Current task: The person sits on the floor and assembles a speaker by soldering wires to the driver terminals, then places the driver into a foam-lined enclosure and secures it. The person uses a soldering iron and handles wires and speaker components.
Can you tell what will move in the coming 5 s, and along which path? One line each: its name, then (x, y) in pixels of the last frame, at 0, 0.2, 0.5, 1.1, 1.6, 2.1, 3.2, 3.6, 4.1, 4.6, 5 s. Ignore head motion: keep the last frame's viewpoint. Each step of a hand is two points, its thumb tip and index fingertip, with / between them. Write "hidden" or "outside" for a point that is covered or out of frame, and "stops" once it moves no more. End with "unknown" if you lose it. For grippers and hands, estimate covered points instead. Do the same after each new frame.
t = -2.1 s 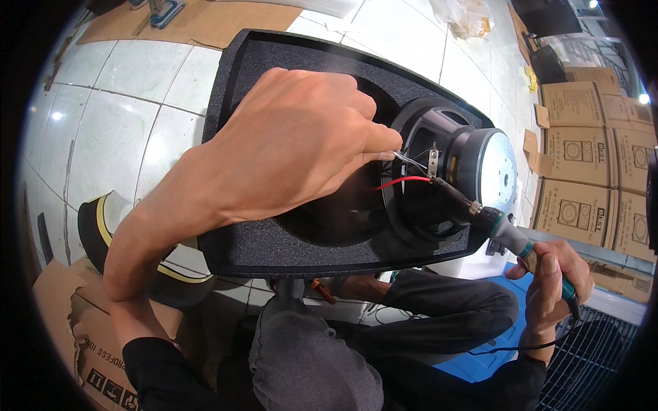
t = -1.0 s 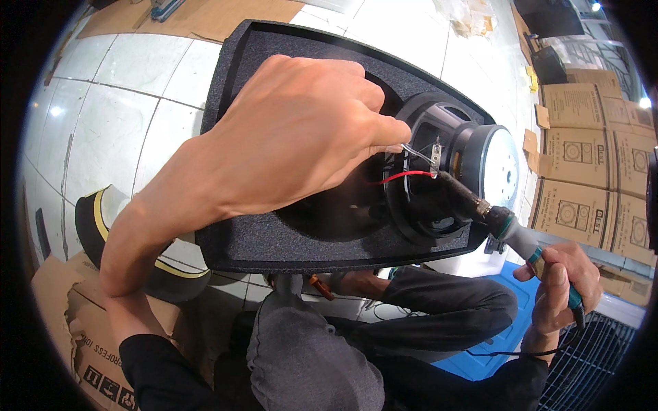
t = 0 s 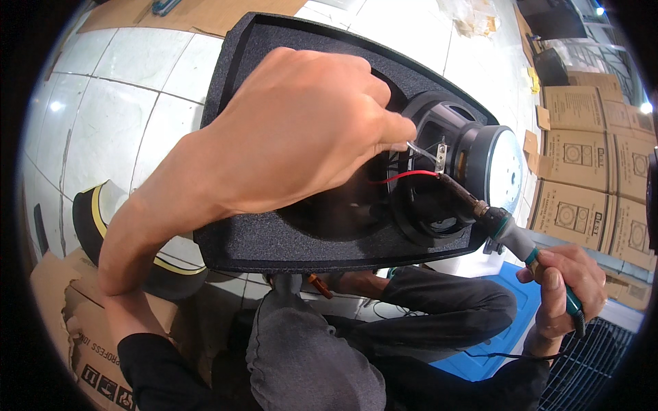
teal and grey soldering iron: (508, 232) (512, 227) (515, 221) (522, 209) (533, 208) (535, 219) (519, 223) (516, 222) (515, 226) (509, 232) (509, 232)
looped silver solder wire: (417, 149) (423, 107) (425, 112) (425, 123) (424, 118) (421, 111) (417, 156) (416, 157) (418, 158) (417, 160) (424, 138)
left hand: (374, 139)/(390, 126) (375, 110)/(394, 96) (380, 112)/(398, 98) (378, 120)/(398, 105) (379, 114)/(398, 100) (373, 110)/(393, 96) (382, 153)/(391, 139) (381, 154)/(389, 140) (381, 153)/(390, 141) (370, 154)/(391, 142) (384, 140)/(402, 123)
right hand: (546, 272)/(540, 252) (551, 263)/(547, 245) (556, 248)/(552, 233) (570, 229)/(558, 210) (585, 232)/(571, 216) (587, 240)/(568, 232) (565, 246)/(550, 234) (566, 245)/(549, 232) (554, 257)/(546, 240) (537, 279)/(539, 258) (539, 284)/(538, 257)

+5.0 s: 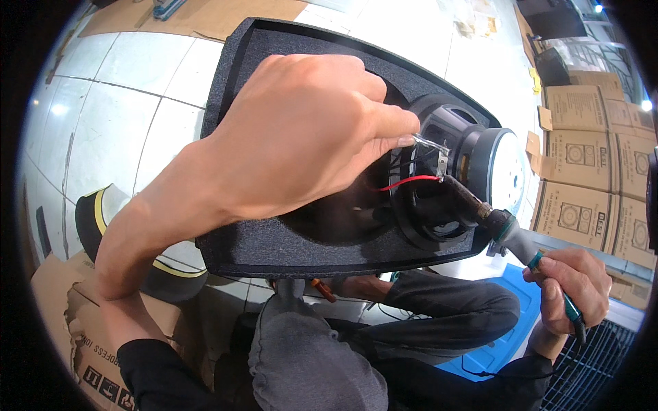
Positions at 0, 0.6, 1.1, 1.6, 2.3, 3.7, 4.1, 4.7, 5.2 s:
teal and grey soldering iron: (511, 235) (514, 234) (511, 234) (511, 233) (511, 234) (546, 223) (580, 212) (567, 218) (565, 218)
looped silver solder wire: (425, 142) (422, 149) (420, 161) (420, 163) (421, 166) (417, 107) (380, 64) (396, 120) (400, 147)
left hand: (385, 144)/(403, 127) (387, 149)/(402, 133) (379, 158)/(392, 144) (372, 160)/(393, 145) (365, 165)/(393, 145) (371, 104)/(391, 89) (362, 62)/(345, 78) (405, 177)/(391, 161) (390, 182)/(383, 178)
right hand: (541, 287)/(541, 260) (547, 280)/(546, 260) (547, 279)/(544, 261) (549, 272)/(546, 254) (541, 281)/(545, 262) (590, 275)/(580, 246) (608, 266)/(599, 237) (588, 268)/(578, 243) (584, 268)/(576, 243)

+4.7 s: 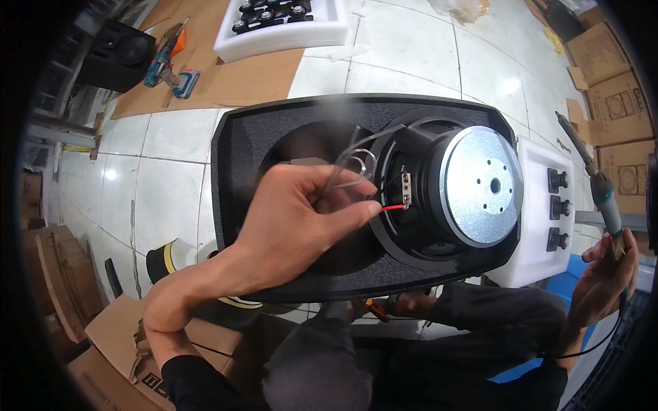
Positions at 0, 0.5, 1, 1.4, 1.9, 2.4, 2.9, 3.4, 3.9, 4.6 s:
teal and grey soldering iron: (605, 197) (601, 198) (601, 196) (601, 194) (601, 191) (602, 190) (597, 125) (515, 91) (504, 87) (506, 84)
looped silver solder wire: (356, 160) (377, 179) (378, 180) (379, 181) (384, 183) (383, 187) (352, 156) (361, 157) (360, 153) (375, 158)
left hand: (371, 210)/(365, 196) (372, 214)/(368, 210) (374, 215)/(369, 212) (372, 215)/(369, 211) (376, 217)/(369, 211) (375, 220)/(367, 216) (334, 167)/(332, 165) (337, 166)/(335, 158) (343, 158)/(336, 157) (391, 188)/(386, 190)
right hand: (633, 255)/(622, 224) (629, 258)/(620, 225) (628, 255)/(618, 222) (629, 254)/(618, 222) (630, 251)/(619, 221) (631, 250)/(620, 219) (647, 157)/(631, 123) (548, 22)/(533, 54) (537, 27)/(523, 53) (550, 34)/(527, 53)

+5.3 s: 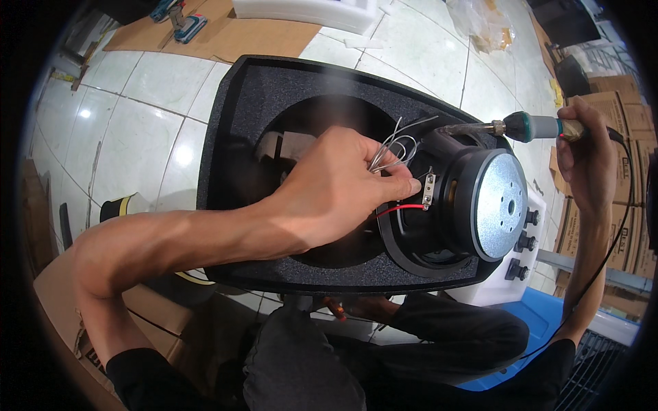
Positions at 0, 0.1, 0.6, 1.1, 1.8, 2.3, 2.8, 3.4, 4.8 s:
teal and grey soldering iron: (528, 127) (527, 128) (520, 143) stops
looped silver solder wire: (396, 146) (393, 143) (384, 124) (398, 143) (405, 148) (407, 147) (406, 148) (402, 143) (393, 164)
left hand: (409, 188)/(395, 189) (410, 183)/(389, 187) (394, 152)/(375, 157) (387, 152)/(380, 171) (409, 188)/(393, 198) (408, 183)/(395, 199) (410, 184)/(393, 198) (391, 151)/(379, 160) (360, 174)/(365, 170)
right hand: (582, 100)/(555, 109) (581, 100)/(556, 110) (568, 98)/(546, 117) (560, 96)/(540, 117) (565, 98)/(544, 120) (568, 103)/(549, 125) (573, 125)/(552, 132) (568, 112)/(547, 127) (566, 110)/(550, 123)

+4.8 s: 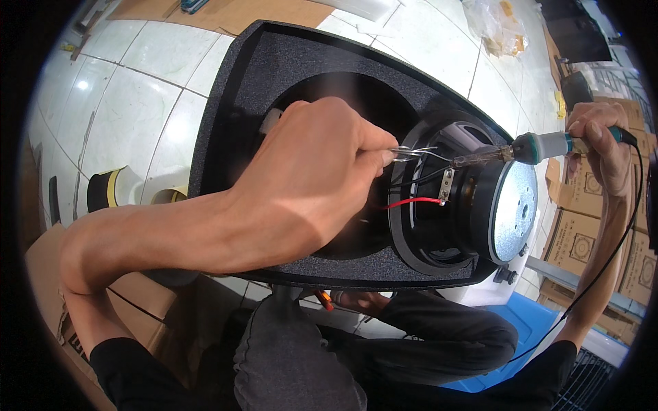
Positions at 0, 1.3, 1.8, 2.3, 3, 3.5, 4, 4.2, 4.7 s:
looped silver solder wire: (409, 153) (406, 144) (409, 142) (407, 138) (404, 126) (414, 142) stops
left hand: (374, 161)/(377, 157) (371, 154)/(377, 155) (380, 149)/(386, 147) (380, 146)/(386, 142) (391, 151)/(383, 150) (417, 181)/(397, 187) (417, 177)/(397, 186) stops
right hand: (586, 125)/(566, 134) (580, 122)/(560, 126) (576, 115)/(556, 123) (576, 112)/(556, 122) (577, 115)/(556, 123) (576, 115)/(555, 124) (579, 117)/(555, 127) (580, 120)/(556, 130) (582, 138)/(554, 148)

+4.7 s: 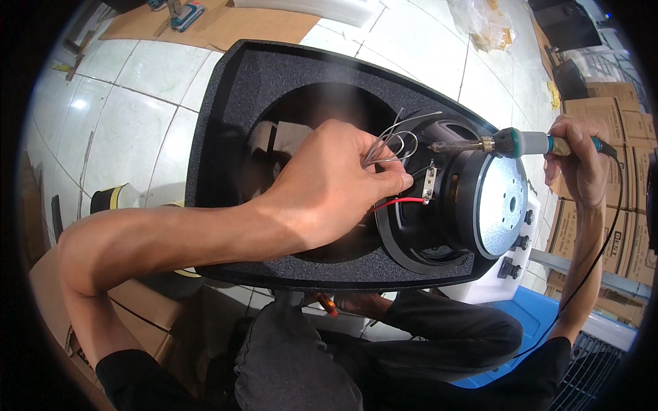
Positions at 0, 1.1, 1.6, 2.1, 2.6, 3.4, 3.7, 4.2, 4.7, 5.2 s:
teal and grey soldering iron: (518, 143) (519, 145) (519, 146) (518, 145) (518, 145) (519, 143) (567, 105) (596, 202) (590, 208) (586, 207)
looped silver solder wire: (395, 143) (396, 143) (396, 143) (395, 142) (395, 142) (394, 141) (391, 139) (395, 142) (387, 142) (387, 130)
left hand: (399, 176)/(383, 187) (398, 182)/(386, 187) (400, 182)/(387, 187) (399, 181)/(388, 187) (401, 179)/(385, 187) (400, 181)/(386, 183) (401, 184)/(387, 183) (402, 186)/(386, 185) (396, 180)/(377, 183) (391, 160)/(377, 159)
right hand: (569, 123)/(542, 137) (572, 137)/(546, 138) (572, 139)/(546, 139) (572, 139)/(547, 139) (573, 139)/(547, 139) (581, 142)/(554, 134) (604, 160)/(595, 126) (617, 256)/(611, 229) (606, 259)/(602, 233) (603, 257)/(599, 232)

